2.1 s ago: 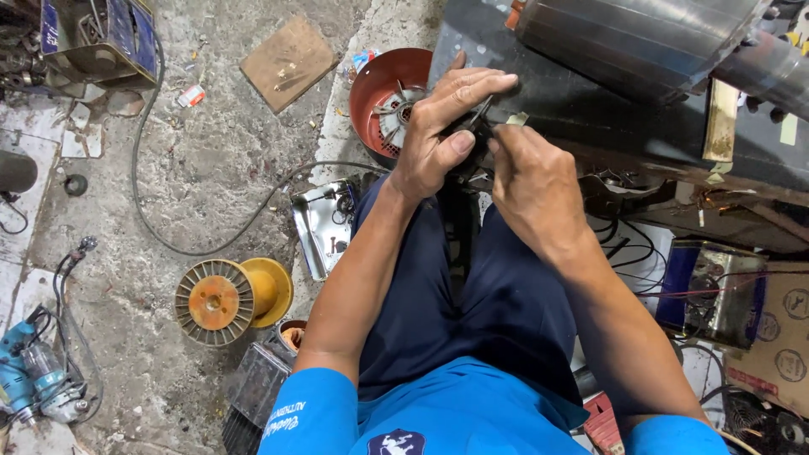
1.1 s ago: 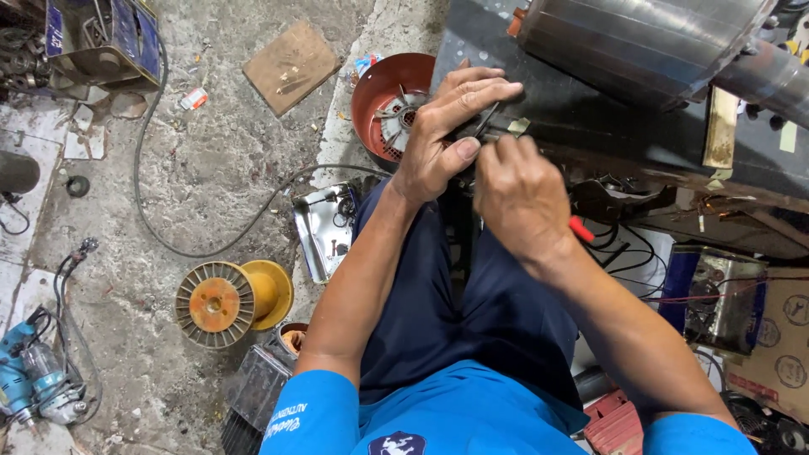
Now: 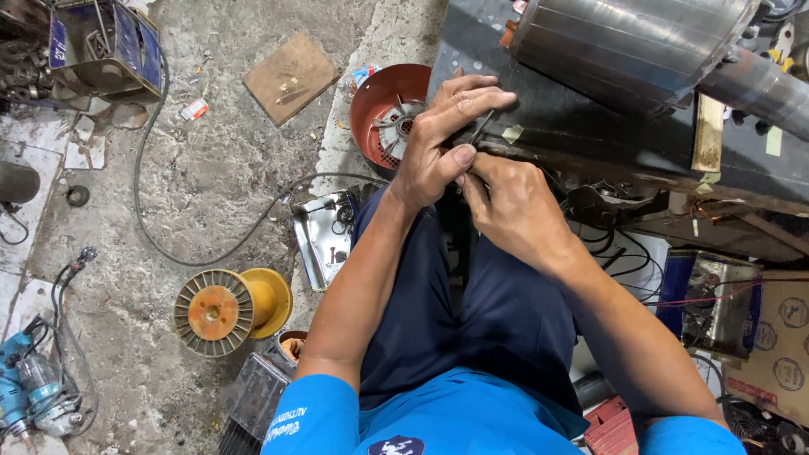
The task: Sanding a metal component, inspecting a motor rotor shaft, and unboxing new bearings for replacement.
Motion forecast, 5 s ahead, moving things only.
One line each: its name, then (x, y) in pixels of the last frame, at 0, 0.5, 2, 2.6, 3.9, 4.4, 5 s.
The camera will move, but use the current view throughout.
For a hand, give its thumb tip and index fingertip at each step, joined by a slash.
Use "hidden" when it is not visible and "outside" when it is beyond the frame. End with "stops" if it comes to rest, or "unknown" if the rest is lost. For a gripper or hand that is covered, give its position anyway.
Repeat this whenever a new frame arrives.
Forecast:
small piece of sandpaper: hidden hidden (508, 190) (502, 141) hidden hidden (504, 142)
left hand: (470, 149)/(509, 100) (470, 152)/(508, 101) (488, 138)/(489, 94) (457, 136)/(479, 75) (469, 155)/(503, 113) (472, 158)/(507, 113) (490, 163)/(511, 105)
right hand: (464, 177)/(464, 186) (498, 149)/(500, 162) (506, 202)/(504, 207) (512, 151)/(515, 153) (500, 130)/(498, 138) (499, 136)/(496, 137) (518, 151)/(517, 150)

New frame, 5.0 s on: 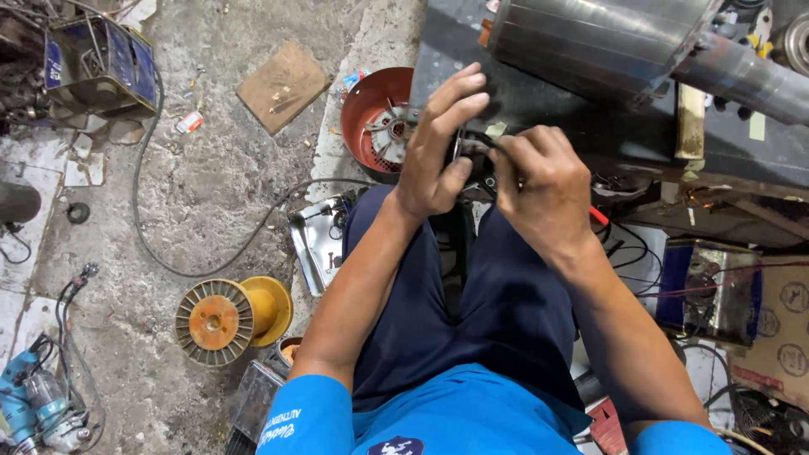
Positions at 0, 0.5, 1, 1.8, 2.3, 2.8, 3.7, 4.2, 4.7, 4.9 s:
flat metal ring: (456, 142) (458, 145) (454, 115) (495, 161) (562, 201) (803, 230) (797, 121) outside outside outside
small piece of sandpaper: (482, 139) (501, 160) (520, 179) hidden hidden hidden hidden hidden hidden hidden
steel motor rotor with shaft: (599, 40) (599, 40) (599, 40) (599, 40) (599, 40) (599, 40) (609, 15) stops
left hand: (465, 160)/(482, 102) (459, 174)/(478, 117) (435, 121)/(434, 85) (448, 147)/(461, 121) (525, 168)/(538, 172) (675, 131)/(679, 71) (628, 23)/outside (635, 16)/outside (636, 9)/outside (636, 7)/outside
right hand: (496, 147)/(494, 146) (466, 164)/(465, 173) (531, 192)/(523, 199) (558, 338)/(560, 343) (641, 261)/(597, 245) outside outside (739, 132)/outside outside/(785, 132) (761, 113)/(786, 104)

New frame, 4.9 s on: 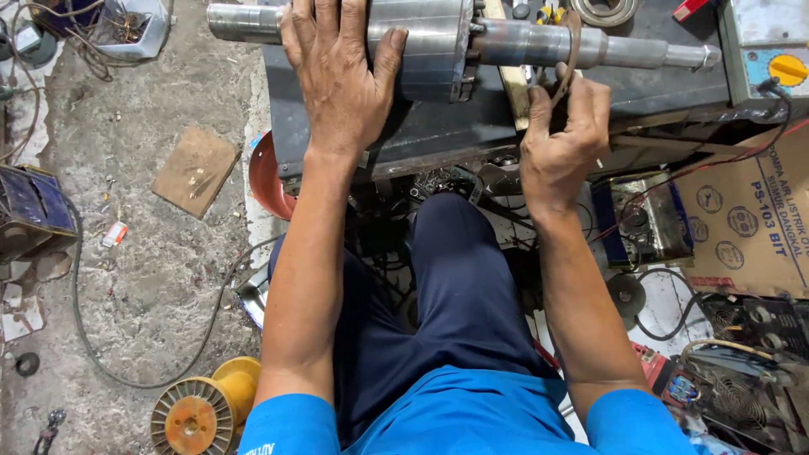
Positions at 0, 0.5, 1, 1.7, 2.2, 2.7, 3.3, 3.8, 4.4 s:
flat metal ring: (568, 58) (487, 50) (487, 50) (487, 50) (487, 50) hidden hidden hidden hidden
steel motor rotor with shaft: (392, 39) (392, 42) (392, 44) (393, 41) (391, 41) (395, 42) (406, 39) (417, 40) (395, 37)
wooden stick: (514, 86) (514, 86) (514, 86) (484, 85) (532, 76) (533, 86) stops
left hand: (401, 31)/outside (401, 38)/outside (400, 49)/outside (401, 46)/outside (402, 45)/outside (404, 57)/outside (397, 74)/(358, 8) (224, 35)/(215, 69) (377, 1)/outside
right hand: (537, 82)/(558, 67) (488, 111)/(518, 87) (505, 98)/(533, 68) (474, 126)/(487, 111) (548, 109)/(553, 91) (467, 87)/(497, 19) (588, 38)/(586, 45) (572, 38)/(585, 41) (560, 23)/(578, 45)

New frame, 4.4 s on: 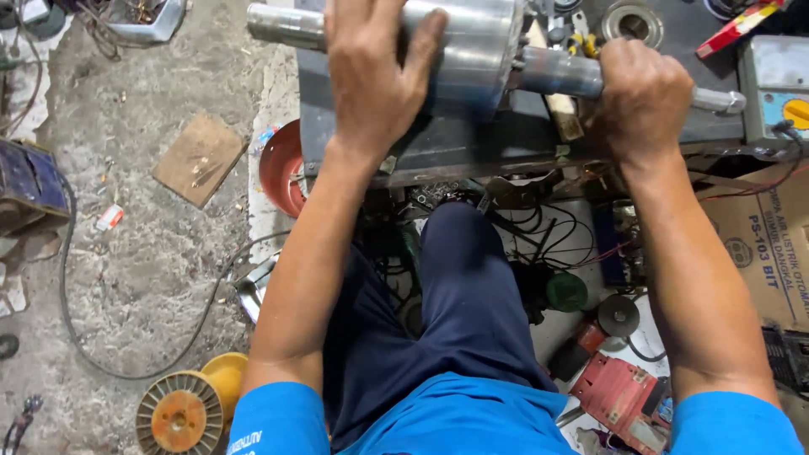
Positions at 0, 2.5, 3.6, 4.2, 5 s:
white JTEKT bearing box: hidden hidden (514, 126) (448, 134) (455, 133)
left hand: (438, 18)/outside outside (482, 119)/(478, 84) (433, 124)/(427, 107) (447, 132)/(439, 117)

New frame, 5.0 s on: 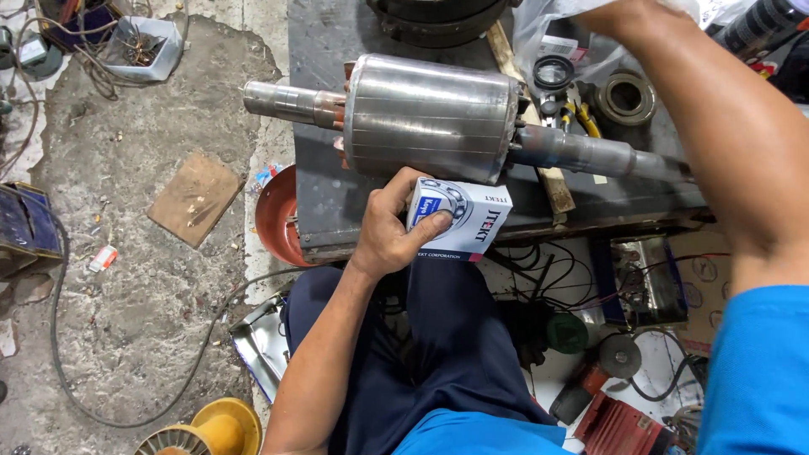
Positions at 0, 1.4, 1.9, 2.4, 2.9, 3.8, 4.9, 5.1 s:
white JTEKT bearing box: (458, 219) (466, 241) (451, 245) (418, 273) (417, 356) (408, 396) stops
small red and black box: hidden (604, 189) (570, 241) (536, 260) (493, 291) (451, 314) (429, 329) (425, 329)
clear plastic bag: (564, 35) (616, 120) (616, 120) hidden hidden hidden hidden hidden
left hand: (450, 216)/(440, 196) (452, 218)/(438, 208) (430, 216)/(428, 207) (396, 256)/(378, 222) (419, 343)/(404, 301) (460, 384)/(415, 332) (446, 357)/(408, 302) (445, 350)/(404, 301)
right hand: (572, 24)/(616, 24) (633, 252)/(641, 144) (609, 281)/(588, 218) (580, 269)/(542, 255) (528, 299)/(485, 284) (483, 327)/(446, 292) (454, 350)/(453, 296) (448, 350)/(450, 303)

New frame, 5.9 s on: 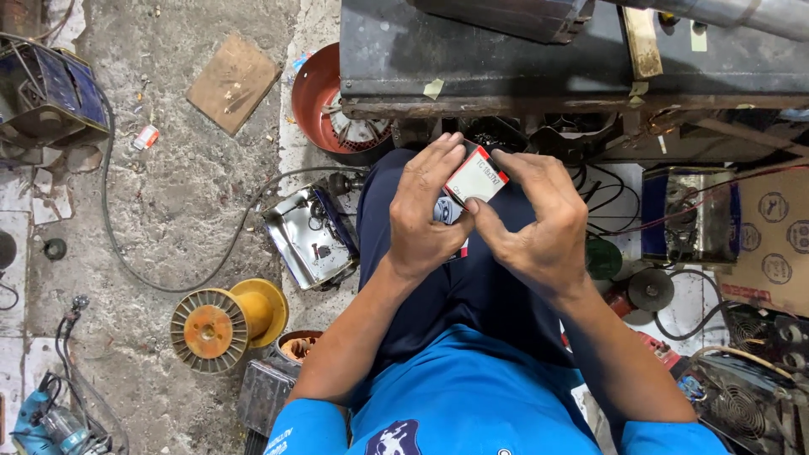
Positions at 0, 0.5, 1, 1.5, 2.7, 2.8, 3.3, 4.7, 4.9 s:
small red and black box: (475, 179) (473, 178) (476, 175) (469, 166) (453, 185) (451, 185) (444, 189) (433, 179) (434, 182)
left hand: (481, 192)/(463, 146) (461, 192)/(470, 146) (462, 193)/(480, 148) (485, 204)/(452, 132) (438, 179)/(443, 129) (432, 179)/(444, 131) (419, 177)/(441, 147) (380, 145)/(436, 137) (382, 142)/(442, 131)
right hand: (471, 196)/(496, 151) (464, 193)/(484, 145) (466, 195)/(482, 136) (491, 189)/(502, 127) (475, 207)/(482, 143) (472, 209)/(478, 144) (469, 215)/(465, 152) (476, 216)/(440, 206) (490, 218)/(451, 185)

